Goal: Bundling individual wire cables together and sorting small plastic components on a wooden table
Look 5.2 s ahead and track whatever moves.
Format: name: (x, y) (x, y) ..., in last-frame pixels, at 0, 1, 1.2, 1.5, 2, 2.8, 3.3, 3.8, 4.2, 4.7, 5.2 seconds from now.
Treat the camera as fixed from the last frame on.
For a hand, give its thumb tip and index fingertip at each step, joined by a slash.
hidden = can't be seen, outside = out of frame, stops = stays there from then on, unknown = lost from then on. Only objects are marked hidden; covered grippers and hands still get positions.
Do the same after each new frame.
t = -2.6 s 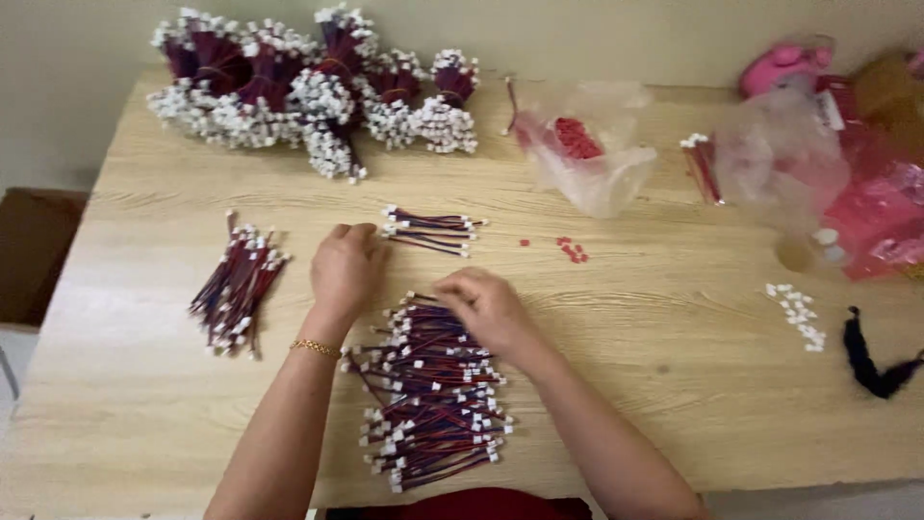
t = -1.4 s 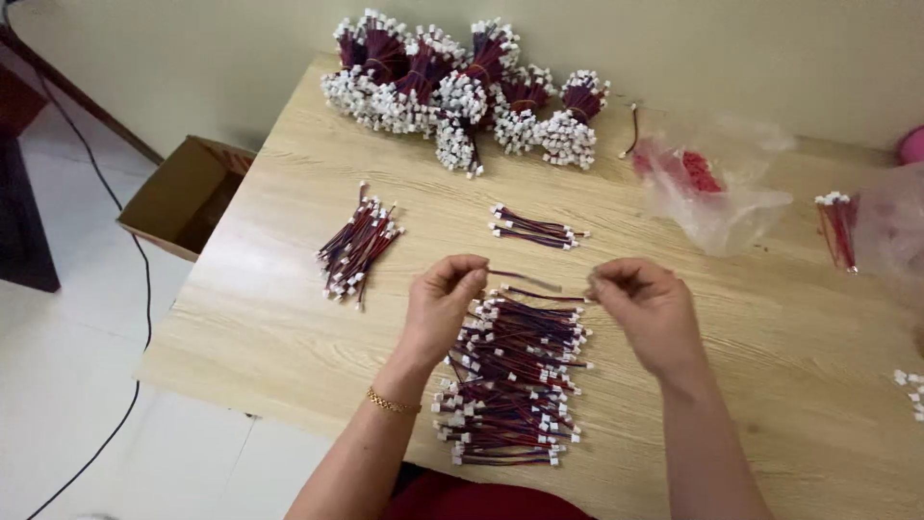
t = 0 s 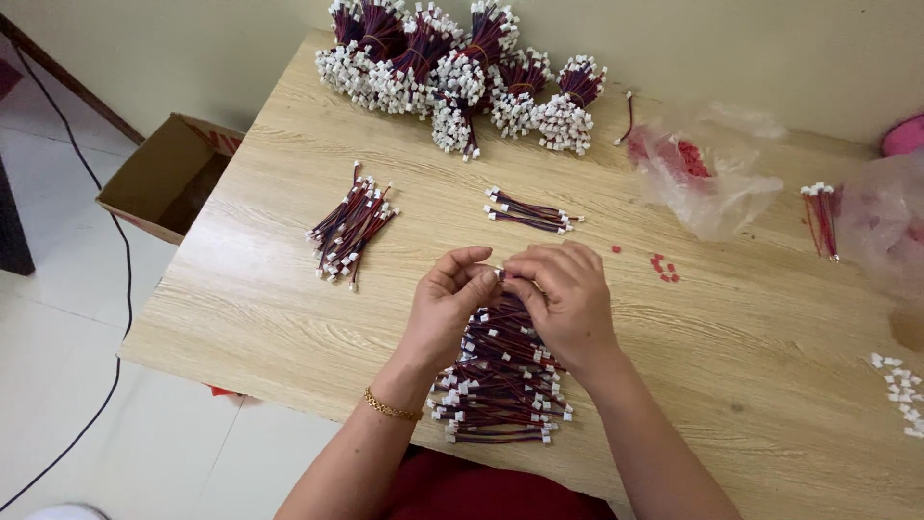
short cable with white connectors: (520, 279) (519, 285) (517, 286) (520, 293) (546, 278) (546, 275) (546, 275) hidden hidden hidden hidden
short cable with white connectors: (525, 222) (525, 222) (525, 222) (525, 222) (525, 222) (522, 222) (522, 238) (540, 257) (534, 265) (524, 278) (519, 281)
left hand: (490, 274)/(487, 252) (500, 279)/(498, 261) (496, 277)/(495, 256) (504, 287)/(506, 268) (487, 231)/(487, 216) (480, 225)/(478, 219) (475, 246)/(471, 234) (499, 256)/(501, 246) (497, 264)/(490, 242) (504, 273)/(499, 247) (498, 274)/(494, 247)
right hand: (503, 278)/(507, 268) (509, 283)/(507, 271) (511, 283)/(505, 274) (508, 290)/(505, 277) (510, 283)/(501, 278) (660, 250)/(664, 257) (686, 242)/(682, 238) (524, 260)/(525, 249) (514, 264)/(516, 256) (509, 276)/(507, 262) (509, 278)/(507, 268)

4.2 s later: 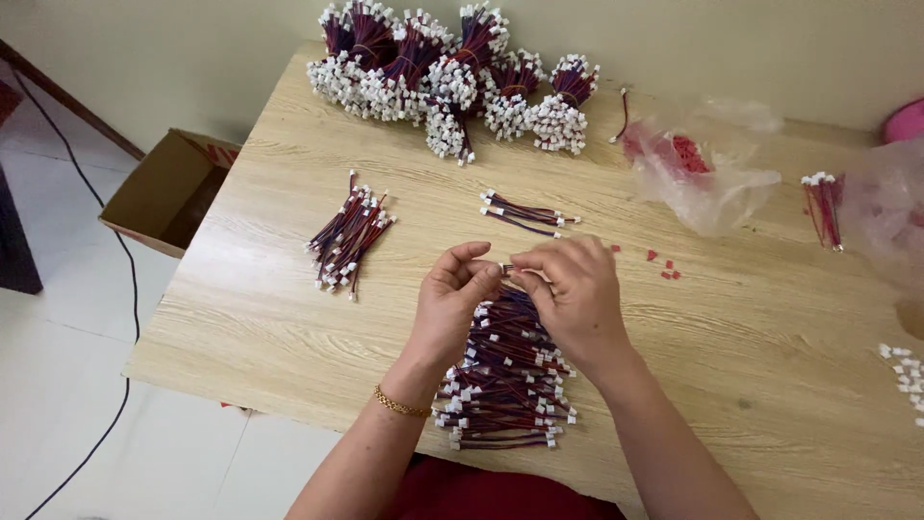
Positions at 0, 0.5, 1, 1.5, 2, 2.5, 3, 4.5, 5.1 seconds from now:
short cable with white connectors: (531, 270) (522, 284) (517, 287) (523, 281) (538, 283) (538, 283) hidden hidden hidden
short cable with white connectors: (520, 224) (520, 224) (520, 224) (520, 224) (520, 224) (514, 220) (548, 248) (523, 289) (535, 280)
left hand: (495, 270)/(487, 247) (502, 279)/(497, 253) (497, 280)/(492, 252) (498, 275)/(498, 247) (483, 220)/(480, 210) (475, 236)/(474, 229) (491, 253)/(492, 242) (505, 291)/(500, 249) (501, 217)/(499, 205)
right hand: (511, 271)/(512, 262) (507, 283)/(504, 269) (507, 285)/(504, 275) (505, 280)/(505, 268) (663, 274)/(662, 265) (662, 257)/(672, 264) (523, 274)/(523, 255) (509, 292)/(509, 283) (550, 273)/(543, 261)

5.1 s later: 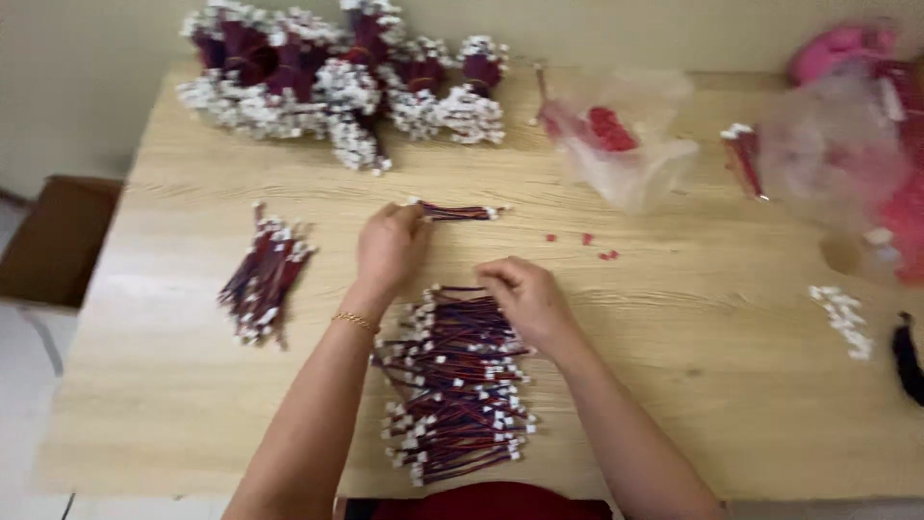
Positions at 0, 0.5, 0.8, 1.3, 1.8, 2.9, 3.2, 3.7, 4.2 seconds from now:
short cable with white connectors: (456, 217) (457, 225) (430, 252) (461, 272) (455, 295) (457, 288) (470, 290) stops
short cable with white connectors: hidden hidden (444, 208) (444, 208) (444, 208) (444, 208) (444, 208) (428, 190) (432, 247)
left hand: (427, 228)/(423, 215) (431, 236)/(424, 228) (389, 250)/(392, 243) (401, 281)/(407, 270) (421, 293)/(416, 270) (439, 284)/(434, 265) (394, 212)/(399, 195) (390, 208)/(389, 198) (386, 276)/(388, 266)
right hand: (484, 284)/(475, 273) (599, 258)/(602, 254) (604, 250)/(600, 250) (431, 313)/(425, 293) (426, 309)/(424, 301) (433, 294)/(431, 287) (462, 295)/(450, 287) (610, 261)/(615, 246) (609, 261)/(618, 254)

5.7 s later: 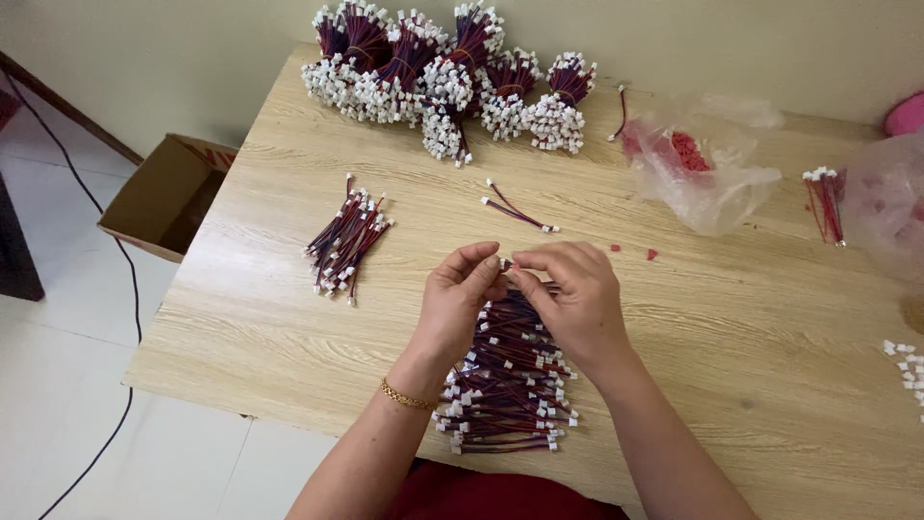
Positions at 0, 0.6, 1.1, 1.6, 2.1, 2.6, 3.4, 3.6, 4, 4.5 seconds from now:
short cable with white connectors: (531, 272) (526, 275) (525, 281) (516, 285) (523, 285) (532, 286) (538, 280) stops
short cable with white connectors: (518, 217) (518, 217) (518, 217) (518, 217) (518, 217) (518, 217) (516, 222) (502, 228) (521, 229) (506, 248)
left hand: (494, 260)/(495, 249) (498, 265)/(500, 247) (500, 268)/(499, 246) (498, 274)/(498, 251) (508, 270)/(508, 251) (481, 250)/(482, 234) (484, 223)/(481, 215) (470, 235)/(470, 225) (493, 227)/(497, 219) (485, 242)/(485, 236)
right hand: (512, 270)/(511, 257) (507, 274)/(504, 259) (515, 276)/(506, 266) (501, 284)/(501, 273) (508, 279)/(509, 270) (517, 281)/(508, 275) (646, 258)/(655, 256) (659, 270)/(661, 264) (640, 268)/(640, 253) (606, 273)/(602, 262)

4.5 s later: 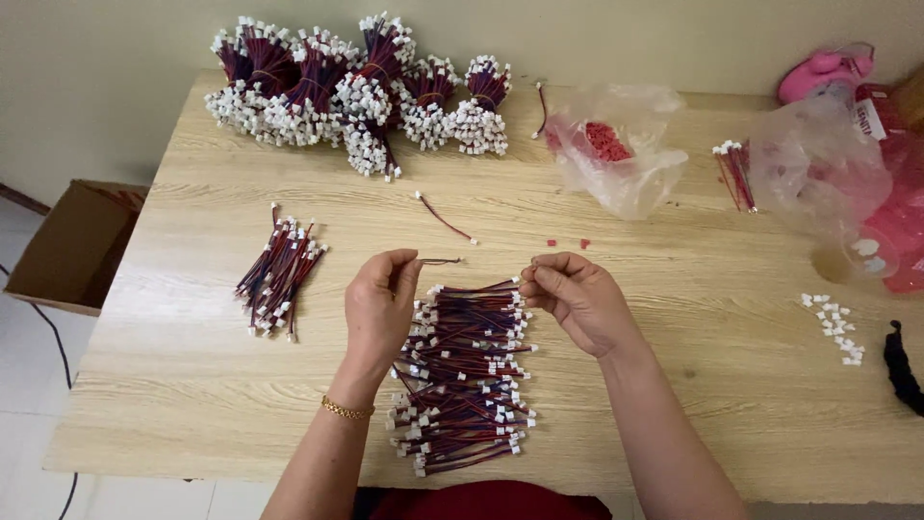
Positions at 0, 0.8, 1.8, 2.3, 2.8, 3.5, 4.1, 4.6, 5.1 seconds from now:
short cable with white connectors: (437, 261) (452, 279) (457, 293) (455, 293) (458, 304) (477, 290) (477, 290) hidden hidden
short cable with white connectors: (443, 221) (443, 221) (443, 221) (443, 221) (443, 221) (443, 224) (436, 213) (465, 273) (478, 290)
left hand: (413, 260)/(413, 253) (421, 282)/(424, 273) (433, 291)/(427, 266) (432, 289)/(425, 266) (444, 302)/(440, 276) (412, 199)/(418, 196) (407, 234)/(409, 221) (424, 272)/(431, 264) (440, 283)/(431, 264)
right hand: (538, 272)/(534, 262) (451, 291)/(451, 278) (438, 297)/(432, 283) (437, 293)/(427, 278) (440, 303)/(439, 292) (585, 257)/(594, 251) (571, 256)/(572, 254) (465, 279)/(461, 272) (459, 290)/(455, 285)

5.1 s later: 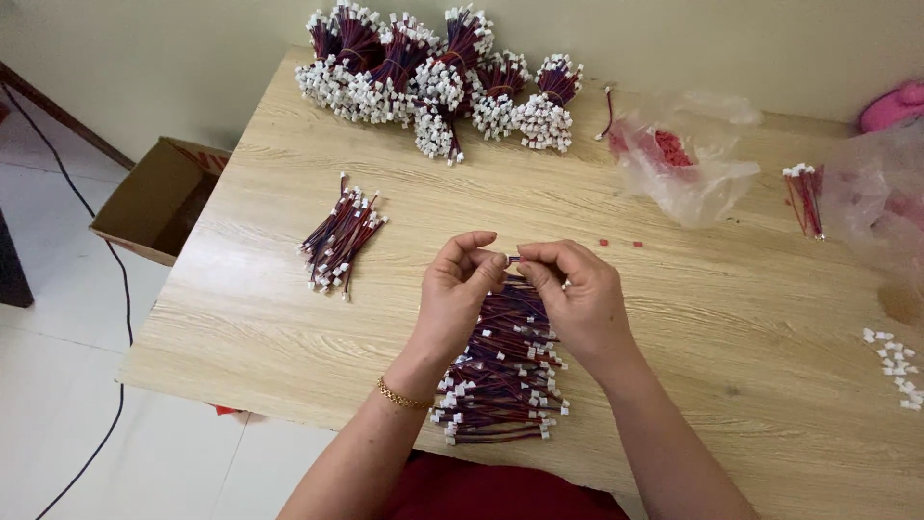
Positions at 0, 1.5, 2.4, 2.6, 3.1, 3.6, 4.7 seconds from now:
large bunch of red and blue cables: (500, 363) (500, 363) (493, 354) (495, 351) (494, 344) (513, 316) (491, 315)
left hand: (501, 258)/(493, 239) (492, 260)/(497, 241) (423, 314)/(425, 309) (418, 312)/(420, 310) (413, 300)/(415, 300) (483, 303)/(482, 287) (493, 308)/(487, 287)
right hand: (524, 262)/(520, 256) (511, 262)/(503, 250) (507, 333)/(508, 281) (512, 324)/(509, 279) (492, 449)/(491, 338) (532, 366)/(554, 301) (478, 279)/(471, 293)

